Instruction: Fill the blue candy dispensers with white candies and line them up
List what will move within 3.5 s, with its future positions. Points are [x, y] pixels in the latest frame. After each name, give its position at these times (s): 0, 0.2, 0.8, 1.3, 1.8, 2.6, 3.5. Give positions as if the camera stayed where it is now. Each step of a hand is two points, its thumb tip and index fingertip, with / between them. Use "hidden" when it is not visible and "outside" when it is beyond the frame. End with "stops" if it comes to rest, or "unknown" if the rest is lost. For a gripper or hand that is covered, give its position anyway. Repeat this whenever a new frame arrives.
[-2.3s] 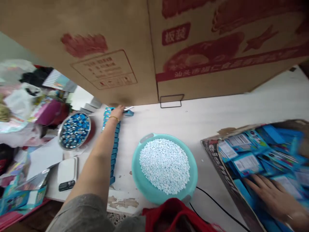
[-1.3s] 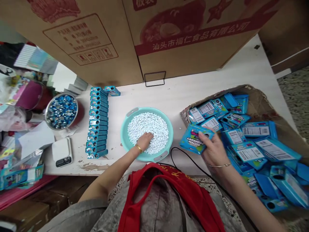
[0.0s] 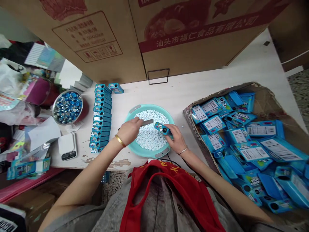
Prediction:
metal scoop: [147, 122] [143, 120] [154, 134] [151, 128] [148, 124] [154, 131] [151, 127]
blue candy dispenser: [162, 128] [165, 127] [170, 124] [161, 133] [165, 123] [161, 127] [166, 123]
left hand: [138, 127]/[143, 124] [138, 126]/[141, 124] [147, 139]/[151, 134] [148, 135]/[156, 127] [142, 128]/[146, 126] [144, 137]/[149, 132] [147, 131]/[151, 128]
right hand: [167, 135]/[163, 126] [168, 132]/[166, 124] [170, 129]/[171, 121] [162, 135]/[156, 127] [168, 129]/[167, 122] [165, 133]/[161, 125] [167, 128]/[167, 121]

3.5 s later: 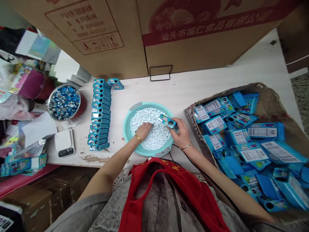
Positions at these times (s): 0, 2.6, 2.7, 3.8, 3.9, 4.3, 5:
metal scoop: [152, 125] [121, 90] [131, 107] [131, 117] [138, 115] [145, 118] [157, 125]
blue candy dispenser: [168, 122] [113, 85] [116, 87] stops
blue candy dispenser: hidden [218, 137] [204, 159] [196, 175] [192, 163] [182, 136] [183, 127]
left hand: [147, 129]/[152, 126] [120, 98]/[119, 92] [126, 111]/[123, 108] [131, 123]/[129, 117] [134, 122]/[135, 118] [149, 128]/[153, 126] [154, 129]/[155, 124]
right hand: [170, 127]/[170, 120] [220, 136]/[218, 121] [207, 151]/[196, 137] [208, 168]/[175, 154] unknown

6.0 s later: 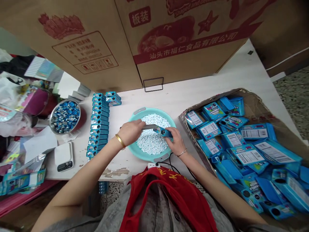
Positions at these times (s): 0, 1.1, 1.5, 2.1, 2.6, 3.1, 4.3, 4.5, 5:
metal scoop: [150, 127] [155, 135] [153, 129] [155, 136] [156, 135] [147, 125] [151, 131] [152, 132] [153, 117]
blue candy dispenser: [163, 131] [161, 134] [163, 133] [169, 127] [163, 133] [163, 132] [162, 137] [166, 135] [155, 119]
left hand: [140, 129]/[144, 128] [144, 136]/[149, 135] [144, 132]/[147, 129] [152, 139]/[157, 135] [145, 138]/[149, 135] [140, 128]/[143, 126] [151, 139]/[154, 138] [145, 135]/[146, 133] [147, 125]/[147, 119]
right hand: [166, 136]/[164, 130] [166, 138]/[163, 132] [167, 138]/[165, 131] [171, 132]/[173, 125] [167, 138]/[164, 131] [167, 138]/[165, 130] [163, 140]/[160, 134] [166, 139]/[164, 132] [203, 127]/[213, 122]

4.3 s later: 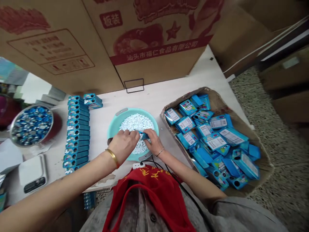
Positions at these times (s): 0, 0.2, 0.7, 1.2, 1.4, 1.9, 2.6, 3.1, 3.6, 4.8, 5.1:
metal scoop: [132, 131] [133, 132] [134, 117] [97, 106] [96, 107] [129, 128] [138, 135] [139, 137] [142, 135] [131, 130] [128, 128]
blue candy dispenser: [143, 135] [146, 133] [134, 120] [95, 108] stops
blue candy dispenser: hidden hidden hidden hidden hidden [191, 140] [167, 167] [148, 173] [143, 162] [145, 139] [143, 138]
left hand: [132, 138]/[135, 137] [126, 135]/[127, 134] [128, 125]/[128, 120] [94, 111]/[94, 109] [92, 112]/[93, 108] [124, 132]/[127, 129] [136, 141]/[141, 136] [138, 142]/[141, 137] [138, 141]/[140, 135] [135, 140]/[137, 139] [121, 135]/[124, 132]
right hand: [146, 139]/[142, 133] [148, 138]/[145, 131] [180, 123]/[188, 118] [179, 129]/[186, 121] [175, 128]/[180, 119] [191, 136]/[196, 131] [178, 162]/[169, 156] [166, 179]/[149, 168] [149, 167]/[143, 159] [145, 141]/[143, 137] [145, 141]/[144, 136]

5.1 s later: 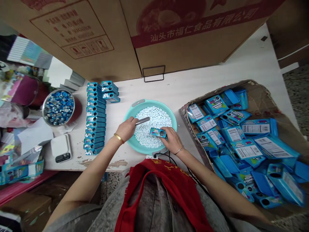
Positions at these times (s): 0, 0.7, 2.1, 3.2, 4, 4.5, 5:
metal scoop: [142, 121] [152, 133] [154, 130] [144, 116] [154, 134] [156, 132] [159, 129]
blue candy dispenser: [158, 133] [167, 123] [166, 119] [159, 124] [164, 121] [158, 128] [158, 133]
left hand: [135, 126]/[139, 124] [144, 137]/[148, 133] [150, 134]/[156, 131] [137, 121]/[140, 119] [147, 138]/[149, 133] [146, 132]/[154, 126] [154, 133]/[154, 128]
right hand: [160, 136]/[159, 130] [166, 127]/[169, 121] [165, 123]/[168, 118] [161, 128]/[160, 123] [164, 125]/[165, 120] [158, 131]/[154, 125] [162, 134]/[163, 124]

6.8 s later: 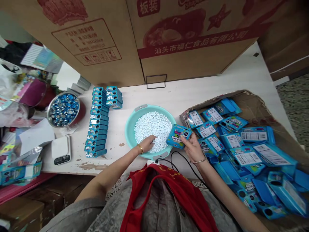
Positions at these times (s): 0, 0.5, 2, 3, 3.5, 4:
metal scoop: [155, 138] [153, 135] [157, 136] [149, 124] [158, 136] [157, 131]
blue candy dispenser: [179, 137] [165, 132] [171, 125] [167, 125] [169, 123] [160, 130]
left hand: [152, 144]/[158, 139] [145, 138]/[149, 134] [149, 140]/[152, 136] [143, 128]/[146, 125] [152, 140]/[154, 136] [148, 133]/[152, 131]
right hand: [182, 136]/[184, 130] [169, 137]/[169, 131] [172, 131]/[175, 124] [170, 131]/[169, 124] [170, 129]/[173, 123] [164, 135]/[161, 128]

